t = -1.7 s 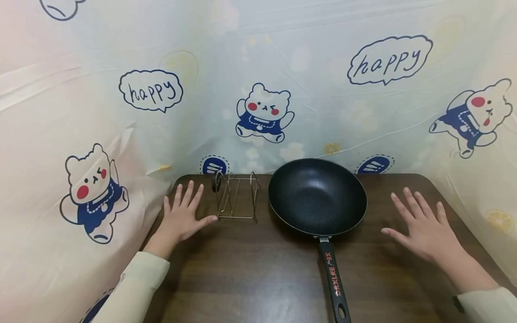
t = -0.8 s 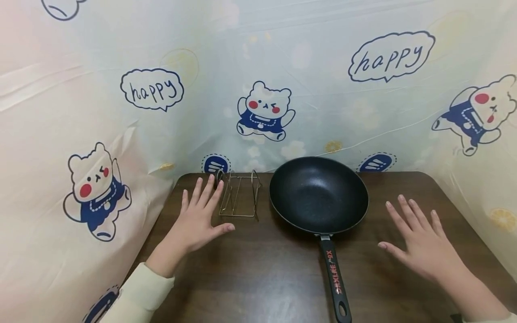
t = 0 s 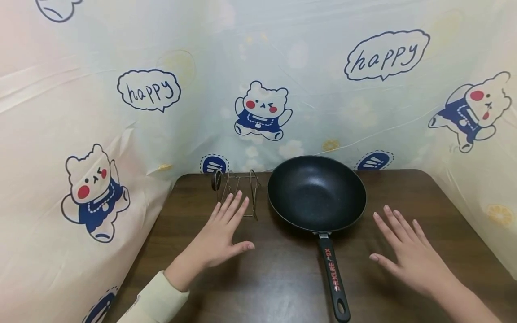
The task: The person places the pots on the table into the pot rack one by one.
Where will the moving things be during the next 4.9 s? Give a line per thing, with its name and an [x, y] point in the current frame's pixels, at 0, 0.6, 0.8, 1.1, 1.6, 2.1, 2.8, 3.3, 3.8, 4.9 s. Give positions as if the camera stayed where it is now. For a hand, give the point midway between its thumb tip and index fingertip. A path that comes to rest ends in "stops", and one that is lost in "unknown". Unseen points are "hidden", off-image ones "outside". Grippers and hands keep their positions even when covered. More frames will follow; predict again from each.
left hand: [242, 223] [252, 229] [254, 232] [256, 235] [254, 233] [257, 232] [272, 251] [290, 262] [307, 274] [329, 281]
right hand: [367, 237] [364, 245] [361, 247] [360, 247] [365, 240] [362, 235] [357, 234] [350, 234] [340, 235] [317, 235]

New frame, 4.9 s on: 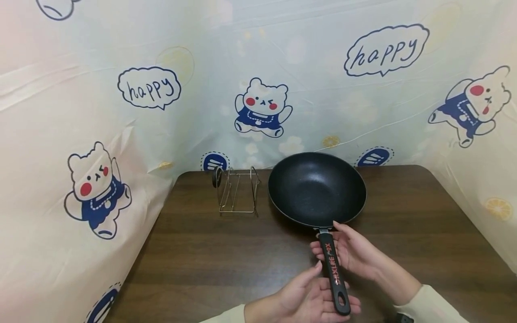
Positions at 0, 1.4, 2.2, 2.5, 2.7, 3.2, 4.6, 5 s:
black wok with long handle: [317, 190] [317, 190] [320, 189] [326, 187] [329, 185] [333, 172] [331, 159] [311, 157]
left hand: [329, 276] [339, 287] [334, 293] [333, 295] [332, 296] [327, 297] [304, 276] [295, 272]
right hand: [318, 231] [306, 236] [304, 235] [308, 234] [310, 232] [313, 226] [302, 222] [290, 221]

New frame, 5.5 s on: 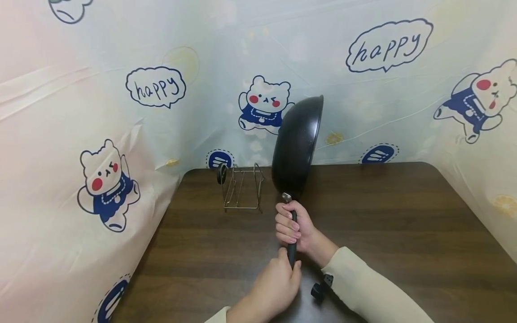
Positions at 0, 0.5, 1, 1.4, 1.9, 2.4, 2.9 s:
black wok with long handle: [296, 145] [276, 131] [254, 120] [248, 127] [246, 139] [250, 150] [251, 154]
left hand: [289, 264] [273, 256] [256, 248] [252, 252] [255, 255] [257, 258] [258, 259]
right hand: [281, 213] [263, 204] [243, 196] [238, 201] [239, 207] [243, 211] [244, 213]

